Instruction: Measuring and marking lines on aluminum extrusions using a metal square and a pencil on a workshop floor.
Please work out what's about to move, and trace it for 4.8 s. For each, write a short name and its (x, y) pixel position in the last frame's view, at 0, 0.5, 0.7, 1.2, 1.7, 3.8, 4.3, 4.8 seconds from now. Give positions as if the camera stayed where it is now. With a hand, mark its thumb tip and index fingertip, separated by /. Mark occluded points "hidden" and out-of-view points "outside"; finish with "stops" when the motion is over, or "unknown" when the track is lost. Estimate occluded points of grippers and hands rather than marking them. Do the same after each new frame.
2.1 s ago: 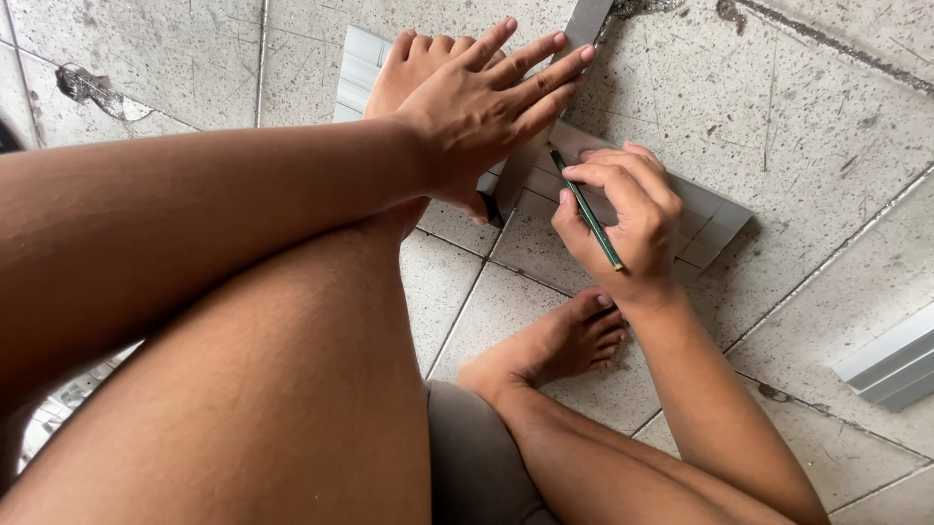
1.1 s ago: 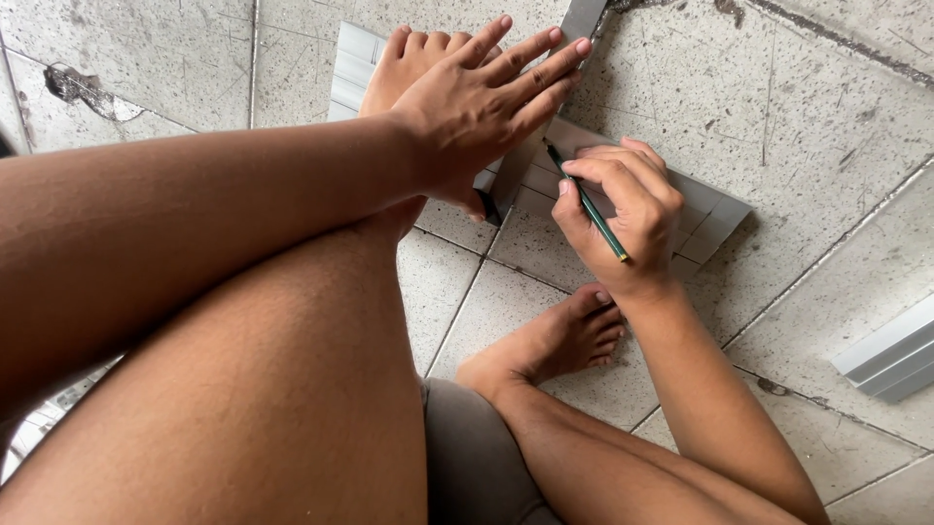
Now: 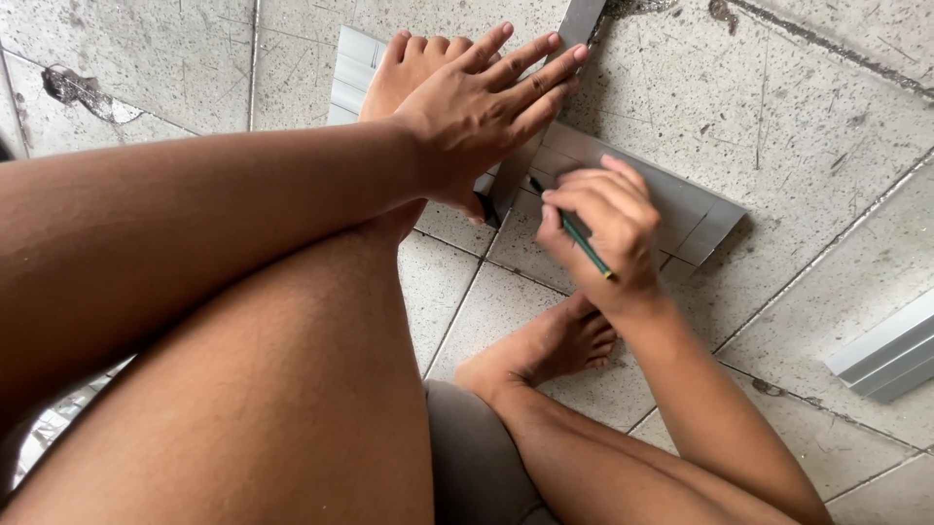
green pencil: (574, 230) (566, 226) (579, 258) (633, 190) (620, 187) (792, 317) (855, 300) (843, 349)
metal try square: (541, 111) (542, 113) (544, 112) (554, 96) (489, 99) hidden (200, 10) outside
marked aluminum extrusion: (562, 137) (562, 137) (562, 137) (562, 137) (536, 141) (512, 107) stops
marked aluminum extrusion: (528, 185) (528, 185) (528, 185) (528, 185) (513, 202) (482, 170) stops
pair of aluminum extrusions: (546, 159) (546, 159) (546, 159) (546, 159) (525, 171) (497, 139) stops
left hand: (471, 233)/(571, 80) (468, 231)/(572, 81) (471, 232)/(576, 80) (471, 238)/(577, 87) (420, 240)/(481, 91) unknown
right hand: (539, 203)/(543, 205) (543, 202)/(542, 203) (557, 229)/(554, 227) (561, 243)/(609, 169) (580, 240)/(598, 176) (742, 298)/(785, 286) (810, 274)/(855, 260) (494, 303)/(562, 266)

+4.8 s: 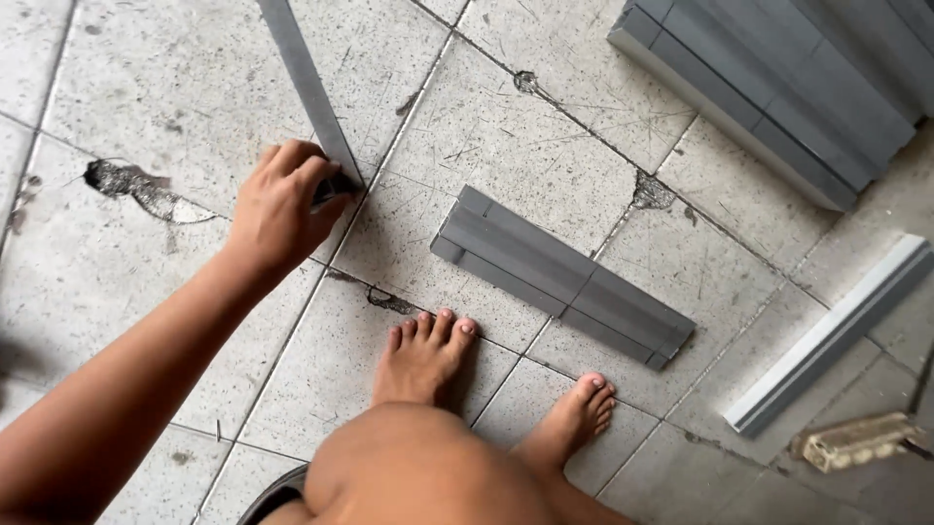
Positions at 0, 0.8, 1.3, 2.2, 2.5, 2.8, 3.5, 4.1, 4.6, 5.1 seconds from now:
green pencil: (810, 459) outside (882, 441) (606, 319) (603, 307) (602, 308) (565, 292) (561, 286) (554, 288) (549, 286)
metal try square: (314, 99) (270, 95) (270, 95) (337, 182) (453, 183) (466, 180) (525, 192) (529, 187) stops
marked aluminum extrusion: (578, 262) (584, 268) (570, 259) (539, 236) stops
marked aluminum extrusion: (549, 302) (543, 303) (532, 292) stops
pair of aluminum extrusions: (563, 281) (564, 287) (552, 276) (520, 256) stops
left hand: (346, 198)/(338, 169) (504, 298)/(558, 240) (488, 303)/(563, 224) (339, 304)/(338, 281) (373, 303)/(392, 283) (391, 293)/(406, 268) (419, 299)/(524, 195) (424, 302)/(521, 192) (428, 295)/(521, 193) (434, 291)/(519, 192)
right hand: (737, 477)/(774, 456) (687, 289)/(708, 301) (653, 253)/(659, 254) (584, 318)/(571, 316) (583, 303)/(567, 304) (585, 306)/(567, 301) (555, 286)/(558, 260) (548, 280)/(549, 261) (542, 282)/(542, 265) (537, 281)/(536, 264)

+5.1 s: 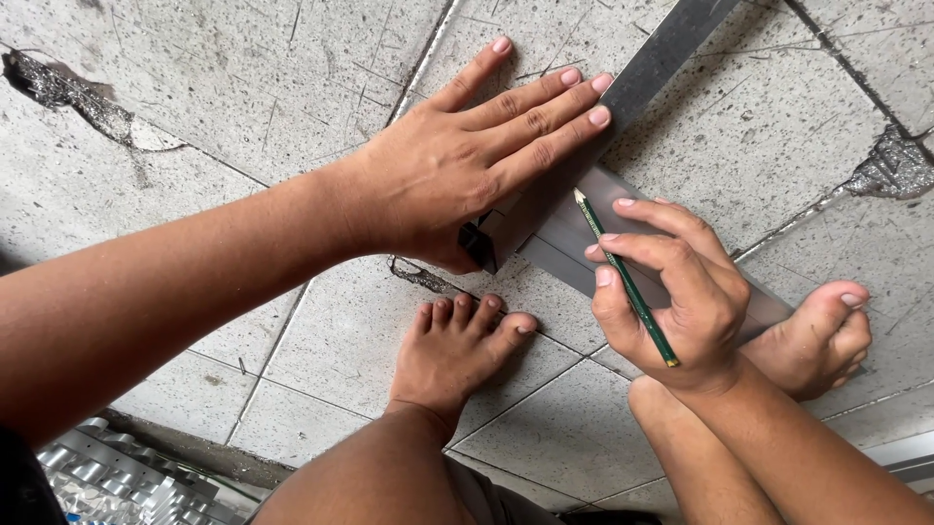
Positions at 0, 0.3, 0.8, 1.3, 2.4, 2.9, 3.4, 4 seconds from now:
green pencil: (626, 277) (621, 278) (606, 284) (594, 285) (682, 418) outside (773, 473) (881, 497)
metal try square: (616, 106) (613, 107) (609, 106) (606, 102) (433, 64) (363, 32) (335, 26) (335, 26)
pair of aluminum extrusions: (581, 229) (581, 229) (581, 229) (581, 229) (581, 229) (581, 229) (581, 229) (641, 273)
left hand: (466, 257)/(600, 120) (462, 263)/(597, 123) (460, 263)/(593, 121) (465, 272)/(590, 118) (385, 227)/(422, 37) (353, 199)/outside (377, 192)/(365, 95) (404, 157)/(416, 96)
right hand: (608, 265)/(609, 240) (605, 264)/(604, 242) (591, 264)/(585, 254) (587, 264)/(578, 253) (679, 389)/(659, 355) outside (720, 466)/(798, 435) (821, 396)/(837, 374)

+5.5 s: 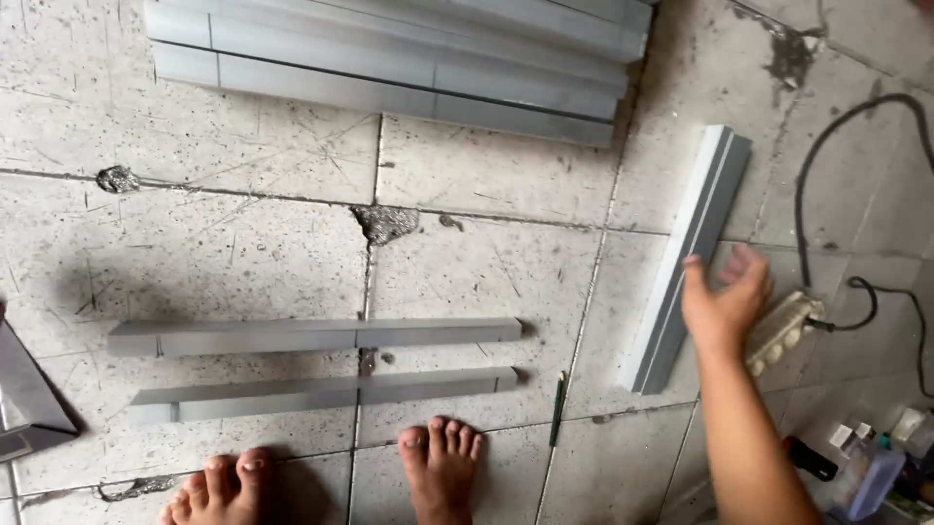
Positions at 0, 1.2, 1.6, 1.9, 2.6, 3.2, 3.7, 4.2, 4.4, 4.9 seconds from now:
pair of aluminum extrusions: (686, 255) (689, 255) (754, 149) (464, 65) (411, 12) (414, 8) (402, 7) (411, 17) (369, 13) (374, 7)
left hand: (252, 460)/(218, 459) (190, 390)/(136, 349) (196, 400)/(165, 363) (178, 423)/(147, 387) (117, 502)/(92, 468) (126, 498)/(106, 464) (141, 485)/(124, 452) (67, 71)/outside outside outside
right hand: (692, 261)/(734, 250) (636, 318)/(692, 296) (663, 295)/(727, 260) (620, 149)/(619, 76) (532, 91)/(516, 13) (536, 77)/(524, 17) (531, 68)/(531, 27) (643, 75)/(670, 31) (621, 96)/(651, 60) (598, 87)/(624, 54)

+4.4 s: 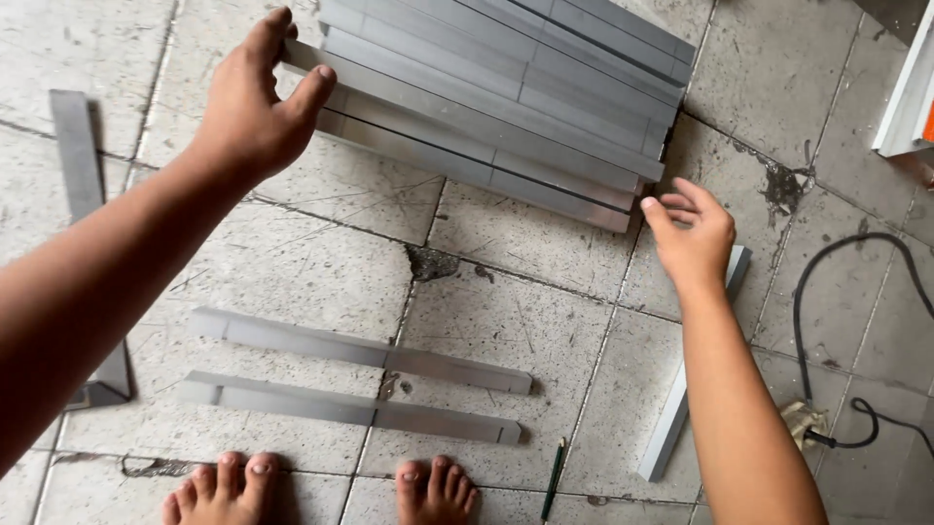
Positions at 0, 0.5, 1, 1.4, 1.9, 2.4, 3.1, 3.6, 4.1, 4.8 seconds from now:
metal try square: (88, 219) (88, 219) (88, 219) (88, 219) (88, 219) (88, 219) (88, 219) (88, 219) (69, 334) (563, 476)
marked aluminum extrusion: (362, 351) (362, 351) (362, 351) (362, 351) (362, 351) (362, 351) (362, 351) (370, 393) (377, 373) (377, 373)
marked aluminum extrusion: (350, 410) (350, 410) (350, 410) (350, 410) (350, 410) (350, 410) (350, 410) (355, 448) (353, 434) (353, 434)
pair of aluminum extrusions: (470, 115) (475, 112) (478, 124) (478, 129) (398, 273) (364, 424) (360, 408) (364, 413) (364, 402) (364, 402)
left hand: (324, 74)/(280, 15) (319, 62)/(314, 10) (317, 60)/(330, 54) (318, 69)/(332, 57) (216, 260)/(186, 207) (194, 449)/(155, 387) (227, 439)/(152, 367) (212, 442)/(223, 309) (37, 477)/(24, 421) outside
right hand: (652, 206)/(678, 184) (635, 196)/(657, 176) (632, 196)/(654, 175) (628, 201)/(650, 182) (575, 331)/(590, 302) (528, 459)/(540, 439) (531, 452)/(551, 422) (494, 466)/(515, 402) (509, 490)/(544, 454) (493, 511)/(486, 504)

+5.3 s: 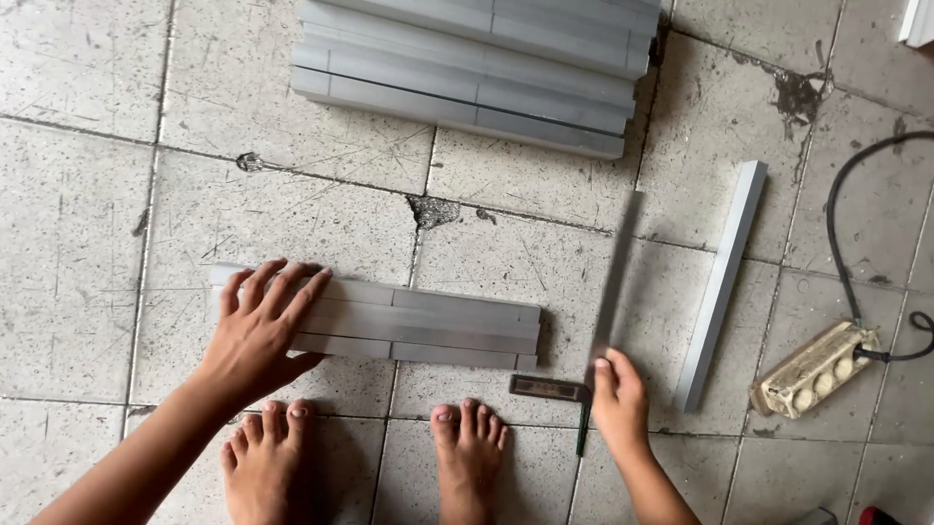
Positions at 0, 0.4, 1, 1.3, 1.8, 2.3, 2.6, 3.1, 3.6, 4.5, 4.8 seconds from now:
metal try square: (609, 309) (546, 285) (564, 279) (561, 273) (559, 260) (558, 259) (559, 265) (554, 267) (544, 262) (538, 255) (539, 254)
marked aluminum extrusion: (379, 295) (385, 285) (399, 273) (390, 273) (390, 260) (396, 256) (394, 258) stops
marked aluminum extrusion: (374, 349) (378, 338) (389, 324) (381, 324) (378, 312) (383, 306) (381, 306) (378, 309) (373, 310) (388, 307) (384, 309)
pair of aluminum extrusions: (376, 322) (381, 313) (394, 299) (385, 298) (383, 286) (389, 281) (388, 283) (384, 286) (379, 286) (393, 283) (388, 284)
left hand: (323, 361)/(327, 266) (335, 352)/(330, 257) (254, 273)/(242, 225) (232, 268)/(238, 224) (228, 248)/(240, 218) (241, 243)/(254, 224) (253, 237)/(256, 220) (278, 256)/(244, 220) (346, 317)/(376, 248) stops
right hand: (598, 367)/(596, 350) (560, 368)/(565, 331) (532, 383)/(563, 329) (533, 364)/(558, 318) (527, 362)/(556, 289) (527, 357)/(553, 286) (520, 362)/(551, 294) (523, 366)/(549, 291) (515, 365)/(544, 282) (507, 359)/(539, 280) (508, 359)/(539, 280)

